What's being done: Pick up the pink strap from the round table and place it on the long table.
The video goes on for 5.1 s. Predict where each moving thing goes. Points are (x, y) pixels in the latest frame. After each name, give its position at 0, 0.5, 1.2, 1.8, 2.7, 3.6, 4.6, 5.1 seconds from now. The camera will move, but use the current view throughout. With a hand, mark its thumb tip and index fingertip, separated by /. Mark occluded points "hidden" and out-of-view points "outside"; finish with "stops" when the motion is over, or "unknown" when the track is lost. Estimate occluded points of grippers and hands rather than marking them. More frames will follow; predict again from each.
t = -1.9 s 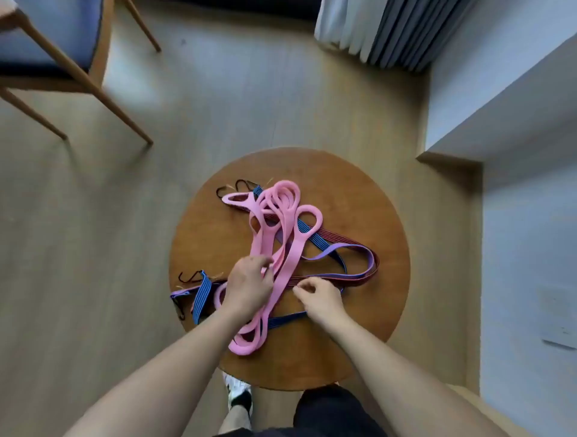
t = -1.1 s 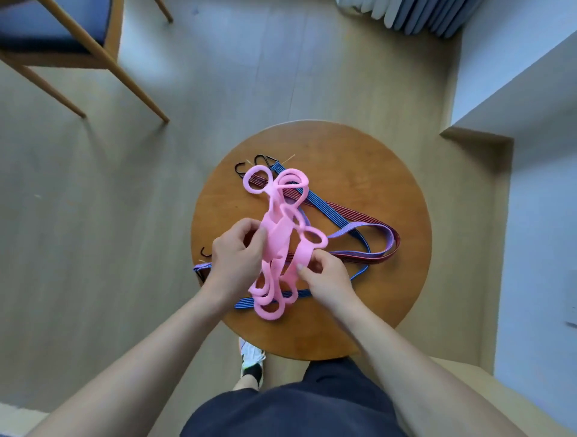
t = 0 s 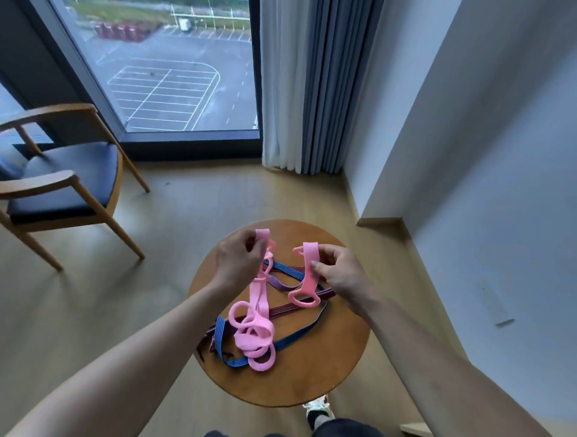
pink figure-eight strap: (309, 270) (319, 233) (416, 346) outside outside outside outside outside
pink figure-eight strap: (264, 250) (265, 234) (359, 375) outside outside outside outside outside
left hand: (262, 236)/(260, 236) (307, 244)/(290, 187) (427, 372)/(421, 346) outside outside outside outside outside
right hand: (312, 263)/(307, 249) (316, 221)/(315, 205) (435, 327)/(437, 310) outside unknown

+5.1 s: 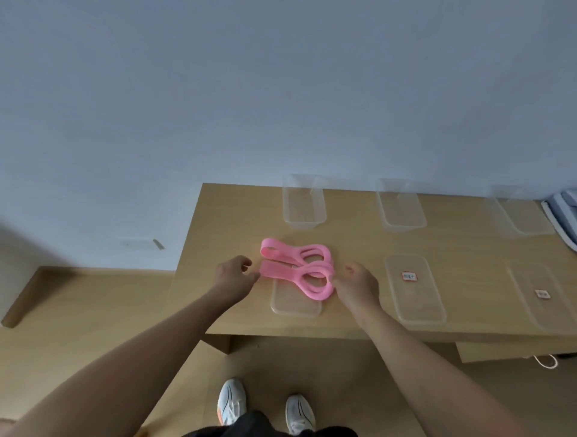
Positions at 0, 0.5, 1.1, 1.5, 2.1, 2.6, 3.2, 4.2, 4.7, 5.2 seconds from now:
left hand: (257, 270)/(249, 260) (159, 400)/(144, 383) outside outside outside outside outside unknown
right hand: (335, 277)/(341, 270) (225, 346)/(222, 310) outside outside outside outside outside unknown

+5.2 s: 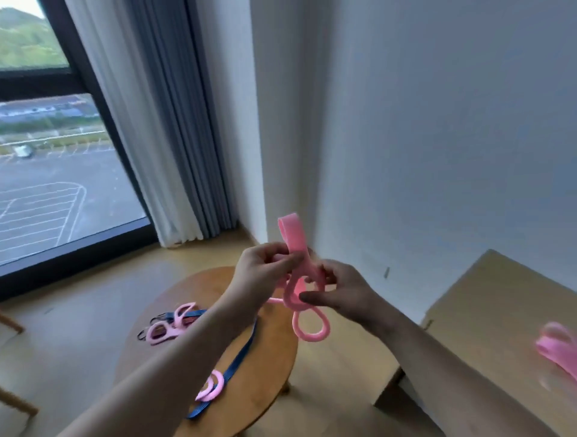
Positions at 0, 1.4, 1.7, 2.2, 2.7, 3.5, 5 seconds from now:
pink figure-eight strap: (302, 311) (560, 346) outside outside outside outside hidden
pink figure-eight strap: (298, 259) outside outside outside outside outside hidden
left hand: (303, 255)/(303, 257) (545, 330)/(552, 328) (571, 327)/outside outside outside outside (185, 407)/(173, 401)
right hand: (298, 299)/(304, 279) outside (553, 349)/(551, 356) outside outside outside (271, 356)/(267, 336)

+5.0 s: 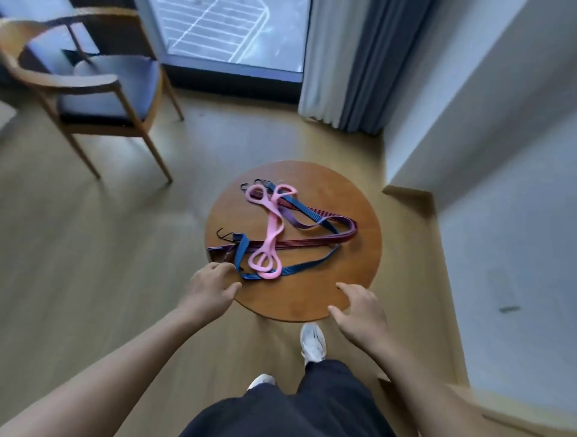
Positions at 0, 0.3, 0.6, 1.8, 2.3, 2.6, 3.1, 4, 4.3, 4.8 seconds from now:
pink figure-eight strap: (277, 227) (277, 227) (277, 227) (256, 260) (238, 278) (229, 262) (231, 233) (389, 318) outside outside
pink figure-eight strap: (272, 223) (272, 223) (272, 223) (272, 223) (269, 223) (273, 210) (287, 202) (493, 413) outside outside
left hand: (239, 282)/(234, 268) (233, 259)/(223, 251) (254, 248)/(245, 244) (269, 232)/(265, 230) (244, 247)/(243, 244) (235, 228)/(230, 225) (225, 207)/(223, 200) (451, 387)/(499, 346) outside outside
right hand: (330, 304)/(338, 282) (289, 257)/(290, 241) (292, 241)/(275, 231) (280, 219)/(282, 224) (270, 232)/(271, 225) (272, 215)/(269, 213) (286, 174)/(283, 183) (552, 378)/(521, 384) outside unknown

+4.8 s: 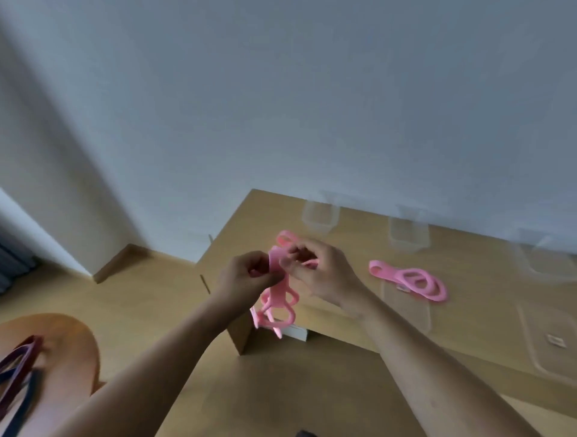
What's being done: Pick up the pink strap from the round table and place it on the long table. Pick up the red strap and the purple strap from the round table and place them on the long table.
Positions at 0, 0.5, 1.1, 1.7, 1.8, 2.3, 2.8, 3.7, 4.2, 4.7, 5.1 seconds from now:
pink figure-eight strap: (266, 315) (356, 303) (360, 300) (370, 279) (369, 275) (382, 258) (384, 283) (415, 291) hidden hidden hidden
pink figure-eight strap: (279, 284) (377, 295) (407, 287) (423, 286) (423, 286) (423, 286) (423, 286) (423, 286) hidden hidden hidden
left hand: (282, 273)/(276, 276) (372, 268)/(364, 272) (360, 289)/(361, 278) (371, 269)/(378, 255) (375, 266)/(383, 251) (394, 252)/(387, 246) (361, 255)/(360, 247) (298, 288)/(292, 276) (119, 369)/(102, 357) outside outside
right hand: (278, 261)/(286, 257) (397, 315)/(400, 312) (438, 283)/(439, 274) (373, 273)/(368, 278) (378, 268)/(374, 272) (380, 283)/(375, 266) (403, 308)/(407, 297) (342, 276)/(341, 254) (199, 312)/(196, 284) (40, 412)/(29, 381) outside

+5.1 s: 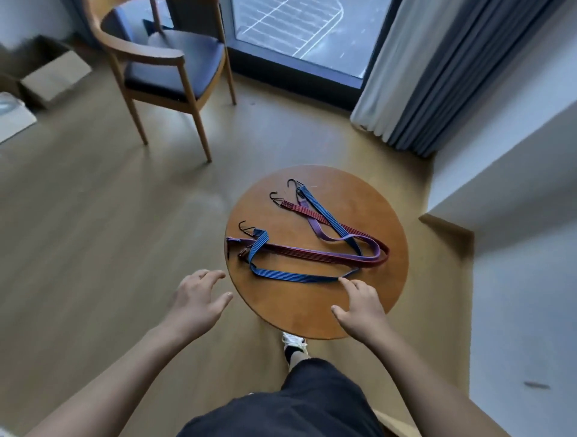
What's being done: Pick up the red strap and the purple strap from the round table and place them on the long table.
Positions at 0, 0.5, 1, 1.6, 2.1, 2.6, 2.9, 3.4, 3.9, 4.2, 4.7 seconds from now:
red striped strap with hooks: (375, 260) (375, 260) (369, 249) (365, 156) (391, 81) (393, 22) (386, 77) (329, 185) (352, 173) (343, 162) (342, 166)
left hand: (230, 292)/(223, 276) (281, 267)/(273, 255) (288, 252)/(282, 244) (376, 198)/(381, 141) (397, 75)/(408, 82) (326, 110)/(337, 119) (340, 140)/(362, 149) (359, 183)/(362, 179) (317, 199)/(314, 200) (351, 179)/(338, 164) (375, 170)/(366, 145)
right hand: (332, 303)/(342, 275) (341, 276)/(340, 259) (357, 249)/(353, 247) (369, 139)/(370, 132) (404, 150)/(412, 114) (367, 146)/(369, 139) (381, 90)/(379, 88) (352, 188)/(360, 133) (367, 170)/(374, 165) (362, 182)/(364, 189) (300, 197)/(306, 172)

